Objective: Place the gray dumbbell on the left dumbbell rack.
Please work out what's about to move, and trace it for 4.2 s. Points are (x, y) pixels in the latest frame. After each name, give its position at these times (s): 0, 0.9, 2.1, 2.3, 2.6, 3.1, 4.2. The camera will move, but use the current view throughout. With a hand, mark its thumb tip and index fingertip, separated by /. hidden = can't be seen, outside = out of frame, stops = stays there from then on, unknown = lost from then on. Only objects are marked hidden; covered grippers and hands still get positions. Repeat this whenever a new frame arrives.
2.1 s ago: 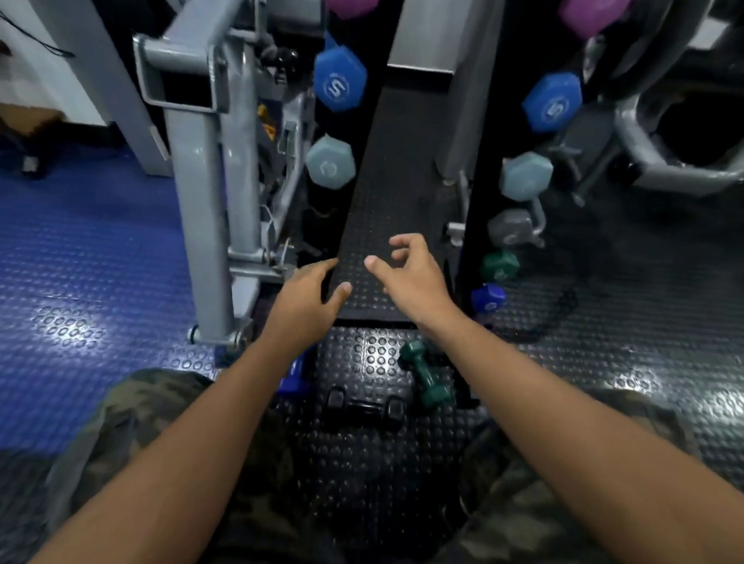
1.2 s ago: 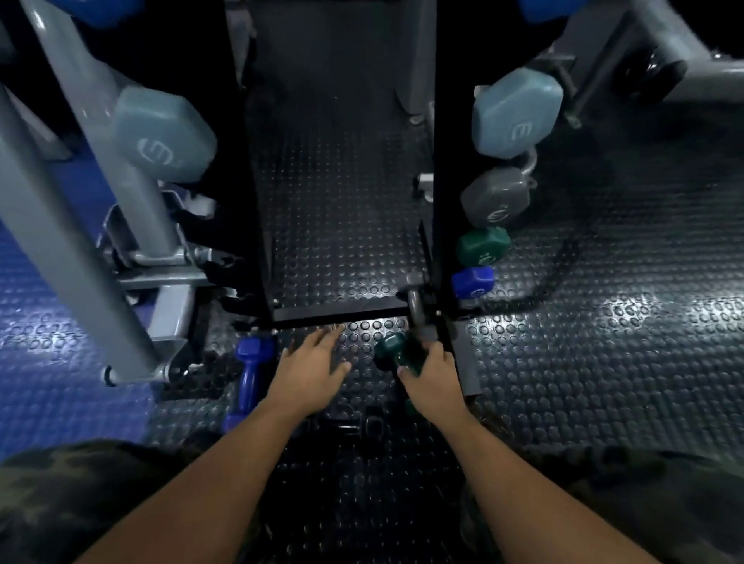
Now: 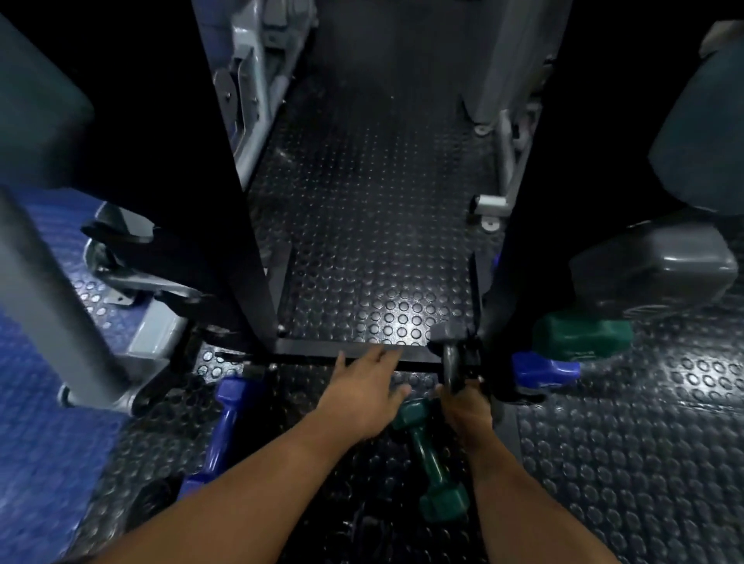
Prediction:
gray dumbbell: (451, 363) (425, 393) outside outside outside outside outside
left hand: (407, 382)/(399, 341) (368, 399)/(364, 352) (6, 450)/(20, 411) outside outside outside outside
right hand: (436, 387)/(462, 392) (419, 434)/(426, 434) outside/(62, 512) outside/(93, 471) outside/(59, 342) (11, 350)/(95, 282) (171, 213)/(216, 166)

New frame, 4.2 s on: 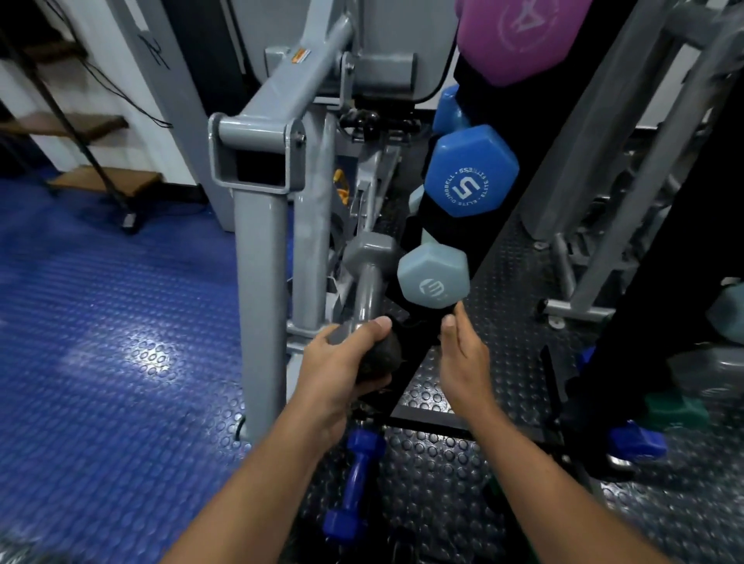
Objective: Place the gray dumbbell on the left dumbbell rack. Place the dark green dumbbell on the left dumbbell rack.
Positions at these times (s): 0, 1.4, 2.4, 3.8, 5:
gray dumbbell: (370, 297) (379, 273) (411, 313) (403, 319) (403, 319)
left hand: (390, 324)/(373, 329) (414, 307)/(369, 310) (414, 353)/(402, 302) (502, 541)/(521, 432) (538, 507)/(521, 456)
right hand: (447, 316)/(457, 291) (448, 312)/(451, 291) (448, 317)/(450, 288) (569, 508)/(577, 455) (554, 539)/(579, 539)

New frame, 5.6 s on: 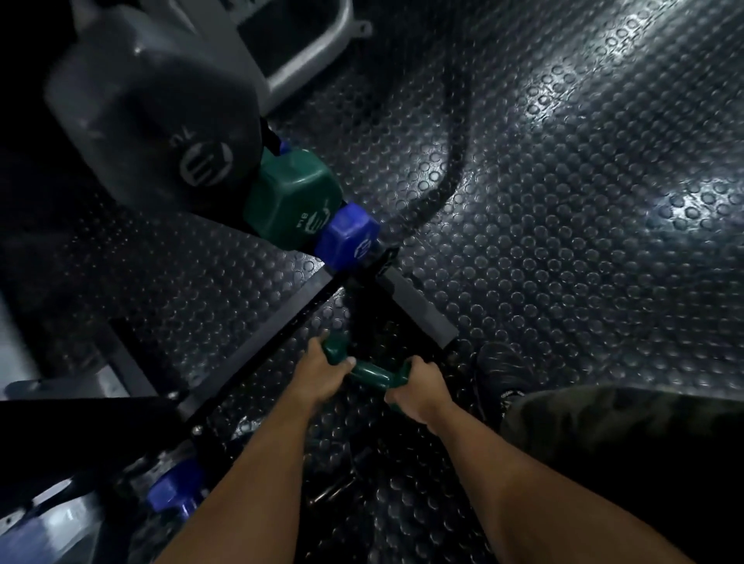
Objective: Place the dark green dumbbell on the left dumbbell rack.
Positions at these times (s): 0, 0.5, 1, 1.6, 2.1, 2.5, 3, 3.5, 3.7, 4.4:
dark green dumbbell: (370, 372) (227, 443) outside outside outside outside outside outside outside outside
left hand: (351, 361)/(329, 343) (155, 436)/(141, 446) outside outside outside outside outside outside outside outside/(61, 563)
right hand: (388, 399)/(405, 369) (267, 493)/(282, 396) outside unknown

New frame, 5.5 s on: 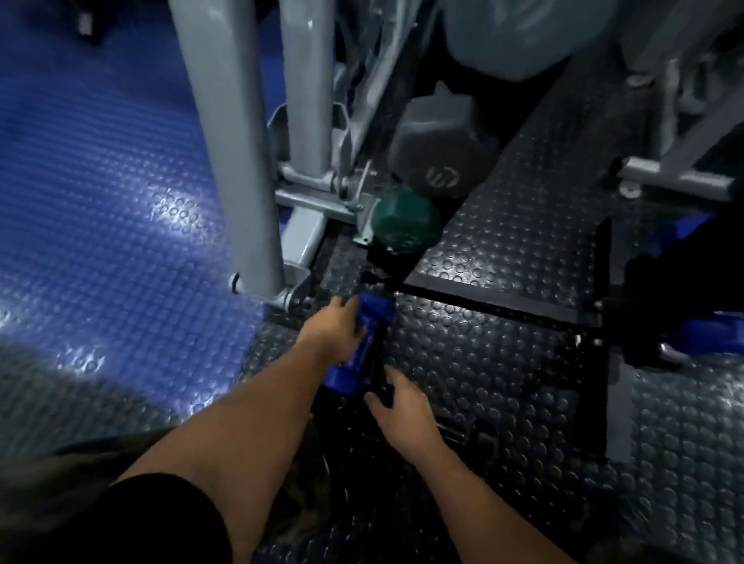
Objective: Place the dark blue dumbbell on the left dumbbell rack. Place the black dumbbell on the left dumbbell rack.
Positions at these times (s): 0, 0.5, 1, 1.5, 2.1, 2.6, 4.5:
dark blue dumbbell: (362, 344) (346, 331) (332, 333) (305, 248) (346, 208) (375, 226) (396, 231)
black dumbbell: (453, 434) (453, 434) (453, 434) hidden hidden hidden (356, 347)
left hand: (362, 328)/(354, 304) (387, 310)/(364, 291) (371, 305)/(344, 317) (341, 194)/(318, 211) (372, 147)/(360, 162) (387, 187)/(394, 161) (328, 339)/(334, 314)

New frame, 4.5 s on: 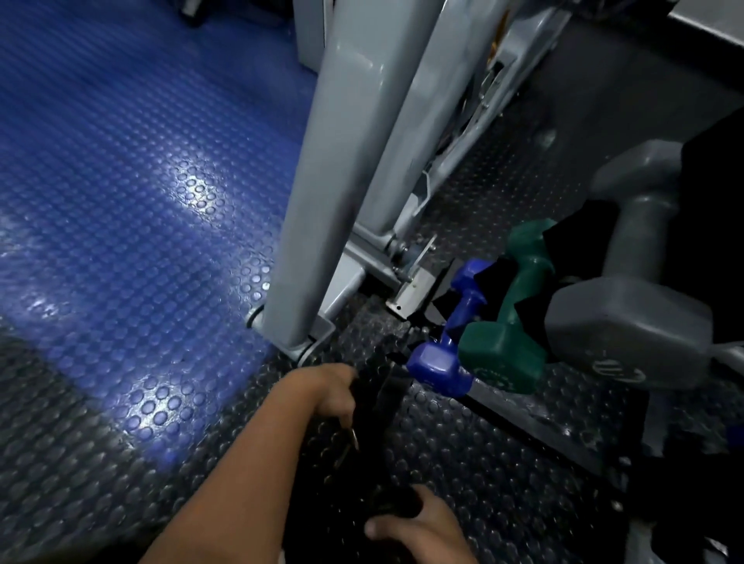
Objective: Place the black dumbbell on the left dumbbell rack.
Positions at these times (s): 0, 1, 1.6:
black dumbbell: (374, 448) (401, 329) (415, 339)
left hand: (346, 425)/(356, 391) (419, 296)/(421, 265) (413, 308)/(425, 290)
right hand: (367, 536)/(376, 502) (384, 366)/(381, 363) (402, 368)/(390, 364)

